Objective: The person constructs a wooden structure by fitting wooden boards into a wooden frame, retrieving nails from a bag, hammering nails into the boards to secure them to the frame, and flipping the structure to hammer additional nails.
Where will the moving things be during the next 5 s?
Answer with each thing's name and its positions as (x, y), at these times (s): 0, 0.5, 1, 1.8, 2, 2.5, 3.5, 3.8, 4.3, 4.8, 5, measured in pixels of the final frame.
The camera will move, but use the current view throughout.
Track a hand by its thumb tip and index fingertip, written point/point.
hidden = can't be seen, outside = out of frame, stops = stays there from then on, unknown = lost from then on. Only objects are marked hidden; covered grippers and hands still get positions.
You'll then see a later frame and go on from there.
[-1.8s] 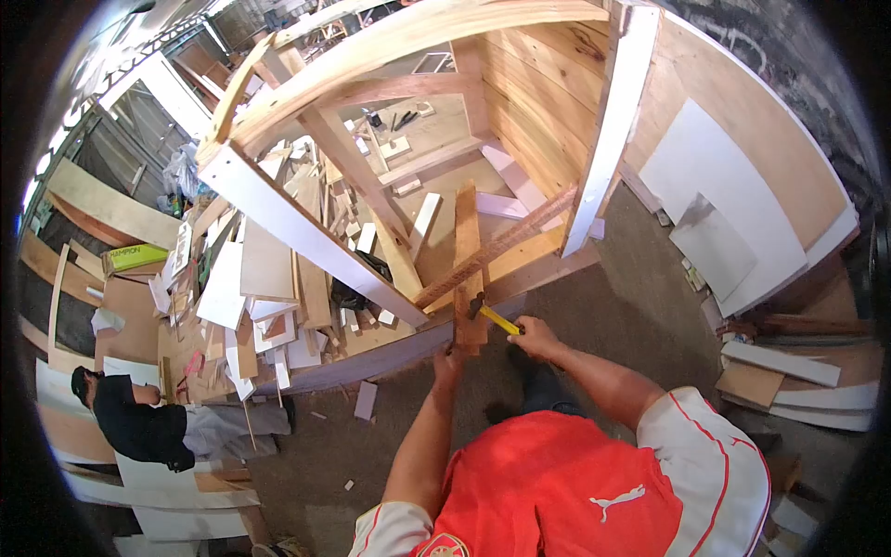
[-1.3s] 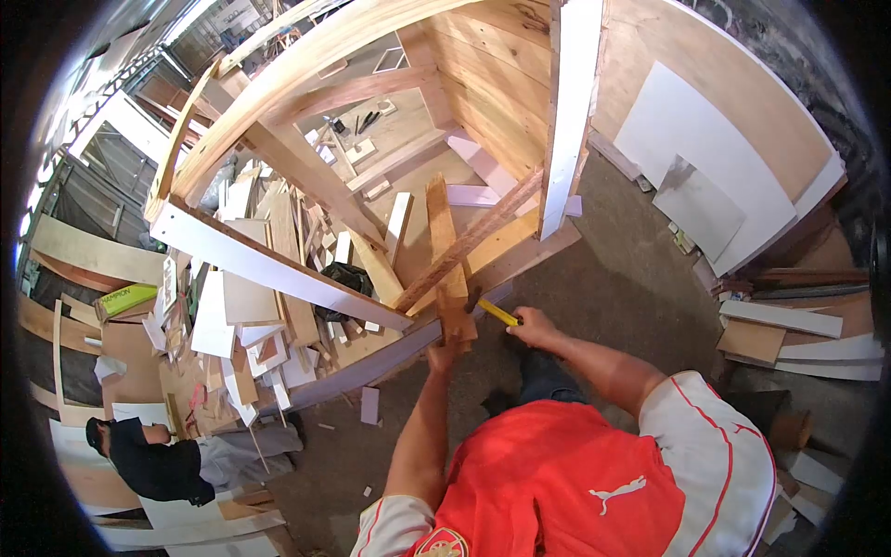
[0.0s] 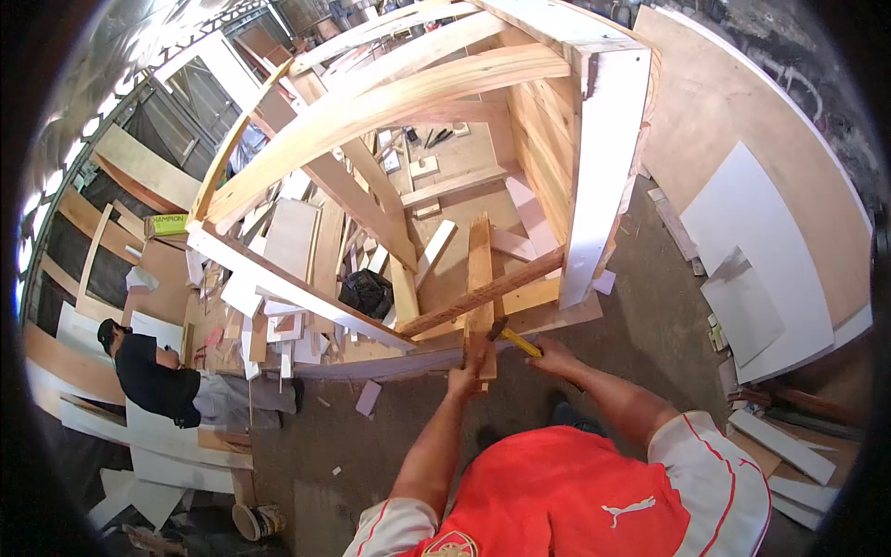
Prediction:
yellow-handled hammer: (521, 343) (563, 336) (565, 370) (546, 389) (525, 388) (427, 444) (346, 322) (353, 317) (331, 318) (358, 305) (352, 309)
knotted golden-brown plank: (480, 292) (498, 324) (508, 378) (509, 410) (506, 425) (428, 486) (313, 324) (331, 316) (324, 309) (345, 298) (342, 293)
left hand: (485, 353)/(478, 367) (513, 391)/(511, 403) (519, 442)/(515, 447) (517, 496)/(507, 498) (514, 512)/(502, 514) outside (316, 387)/(325, 396) (324, 381)/(330, 390) (318, 383)/(325, 389) (330, 351)/(330, 356) (337, 352)/(331, 356)
right hand: (524, 362)/(535, 354) (557, 344)/(566, 350) (556, 379)/(561, 375) (538, 397)/(544, 401) (512, 398)/(521, 395) (421, 458)/(431, 446) (335, 319)/(345, 323) (341, 317)/(351, 323) (313, 321)/(330, 314) (345, 304)/(358, 303) (342, 310)/(356, 305)

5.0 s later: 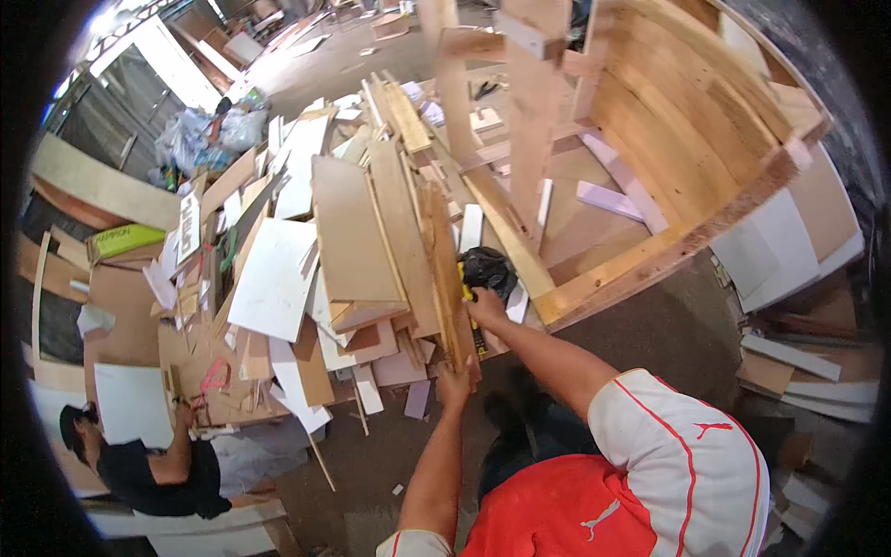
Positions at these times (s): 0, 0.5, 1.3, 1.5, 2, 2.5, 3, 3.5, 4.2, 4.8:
knotted golden-brown plank: (445, 278) (459, 283) (585, 233) (585, 233) (585, 233) (585, 233) (585, 233) (585, 233) (451, 285) (457, 303)
large wooden frame structure: (613, 146) (613, 146) (638, 132) (647, 122) (642, 126) (658, 126) (649, 135) stops
left hand: (472, 359)/(449, 367) (477, 363)/(443, 366) (547, 302)/(513, 292) (576, 308)/(529, 295) (547, 336)/(502, 330) (593, 312)/(540, 305) (571, 291)/(524, 305) (575, 326)/(548, 309) (480, 370)/(445, 371) (451, 356)/(451, 367)
right hand: (462, 300)/(472, 290) (564, 358)/(557, 342) (780, 179)/(795, 158) (771, 178)/(778, 152) (773, 177)/(774, 153) (773, 171)/(770, 152) (776, 172)/(772, 158) (756, 216)/(772, 201) (593, 378)/(593, 366) (626, 364)/(624, 351)

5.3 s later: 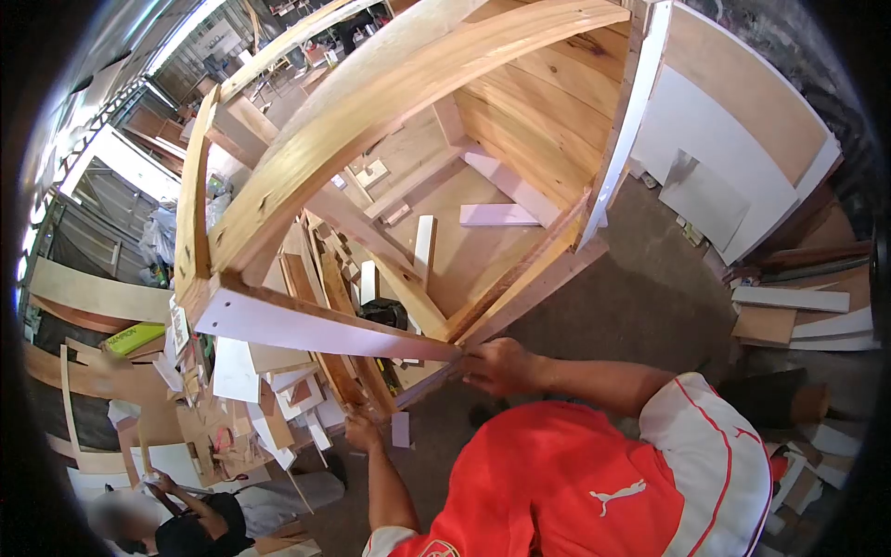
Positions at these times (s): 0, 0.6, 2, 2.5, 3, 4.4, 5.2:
knotted golden-brown plank: (315, 331) (374, 388) (561, 383) (539, 313) (507, 253) (473, 242) (469, 240)
left hand: (349, 407)/(354, 416) (440, 476)/(450, 477) (532, 474)/(535, 487) (525, 397)/(521, 417) (462, 389)/(462, 390) (441, 331)/(427, 323) (428, 319)/(415, 312)
right hand: (470, 382)/(463, 368) (484, 387)/(471, 369) (562, 351)/(563, 347) (537, 319)/(538, 310) (508, 257)/(510, 253) (477, 243)/(484, 239) (471, 257)/(476, 234)

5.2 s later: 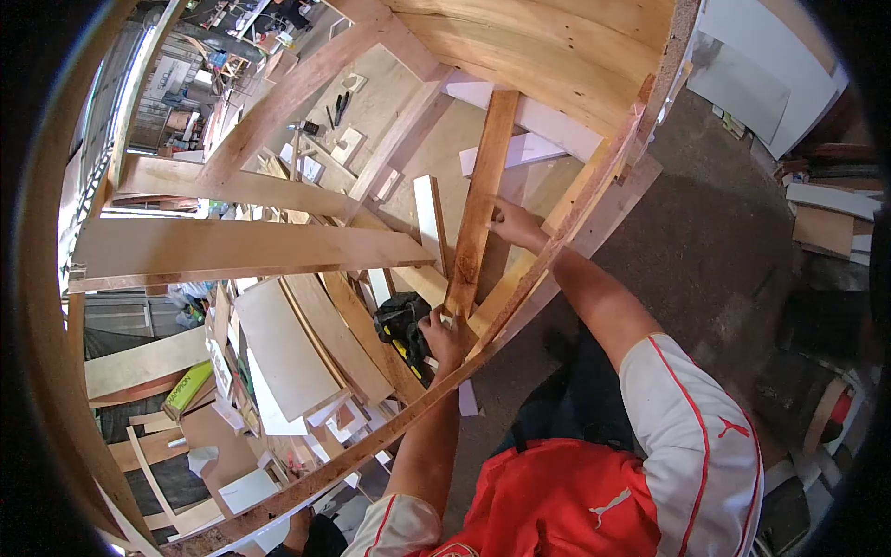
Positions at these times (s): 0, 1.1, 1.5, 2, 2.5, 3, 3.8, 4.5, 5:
knotted golden-brown plank: (480, 202) (482, 205) (481, 203) (486, 208) (491, 201) (484, 200) (469, 218) (477, 221) (444, 264)
left hand: (456, 314)/(438, 308) (471, 316)/(441, 307) (468, 315)/(440, 306) (462, 321)/(437, 310) (469, 314)/(440, 296) (463, 318)/(446, 300) (447, 305)/(450, 308) (441, 306)/(438, 311) (413, 355)/(419, 365)
right hand: (489, 222)/(488, 190) (487, 210)/(503, 194) (486, 209)/(490, 205) (489, 217)/(494, 216) (491, 219)/(499, 219) (477, 217)/(485, 221) (474, 225)/(479, 224) (477, 230)/(473, 221) (535, 257)/(533, 256)

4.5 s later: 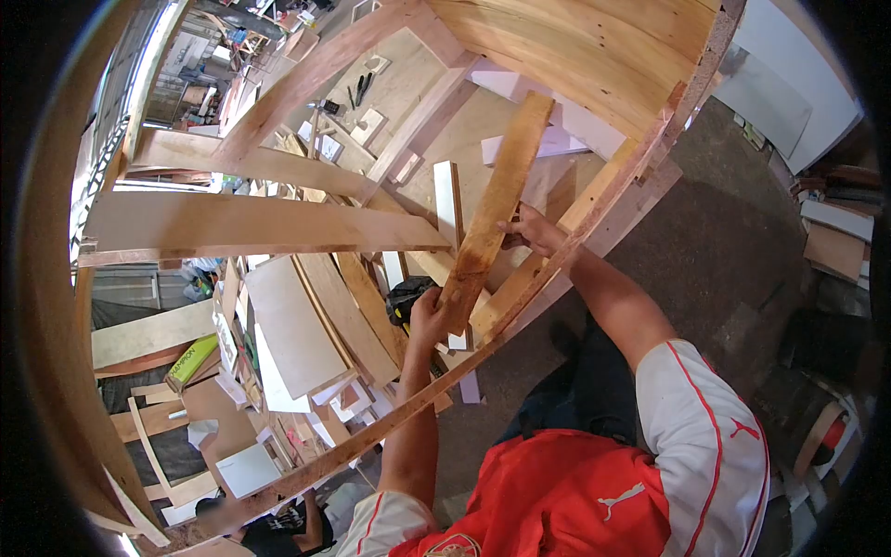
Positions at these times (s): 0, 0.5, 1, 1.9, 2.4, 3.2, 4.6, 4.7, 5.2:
knotted golden-brown plank: (497, 212) (465, 245) (450, 374) (434, 507) (444, 502) (445, 440) (318, 367) stops
reddish-brown plank: (370, 304) (370, 304) (370, 304) (370, 304) (370, 304) (370, 304) (385, 315) stops
left hand: (456, 293)/(452, 298) (423, 340)/(428, 350) (446, 484)/(438, 488) outside outside/(347, 556) (384, 502)/(394, 485) (278, 370)/(283, 368) (282, 366)/(284, 367) (275, 305)/(277, 301)
right hand: (496, 220)/(493, 210) (552, 251)/(550, 250) (511, 441)/(508, 420) (409, 550)/(430, 532) (412, 553)/(439, 536) (416, 492)/(446, 482) (369, 343)/(387, 320) (371, 342)/(388, 319) (364, 304)/(382, 290)

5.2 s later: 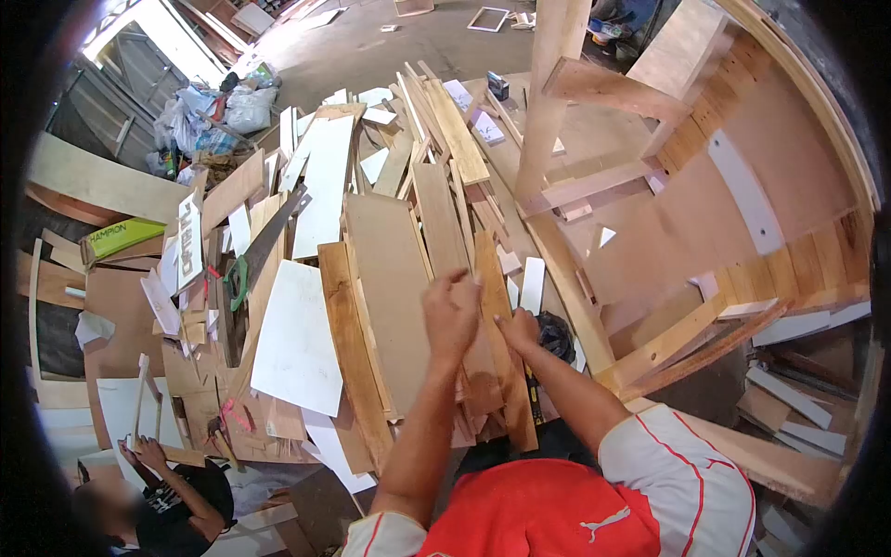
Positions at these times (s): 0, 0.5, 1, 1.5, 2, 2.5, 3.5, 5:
reddish-brown plank: (503, 337) (481, 262) (454, 266) (461, 307) (483, 431) (537, 485) (589, 418) (639, 297)
pale notched plank: (455, 130) (455, 130) (449, 124) (452, 192) (531, 357) (614, 460) (701, 428) (643, 287)
left hand: (474, 281)/(460, 273) (477, 261)/(484, 275) (445, 260)/(456, 278) (449, 303)/(457, 316) (487, 441)/(483, 434) (540, 490)/(535, 486) (588, 427)/(576, 427) (628, 327)/(627, 310)
right hand: (496, 318)/(517, 312) (491, 222)/(492, 225) (469, 162)/(468, 167) (499, 260)/(498, 256) (543, 467)/(562, 428) (619, 523)/(640, 485) (679, 478)/(699, 458) (634, 323)/(633, 324)

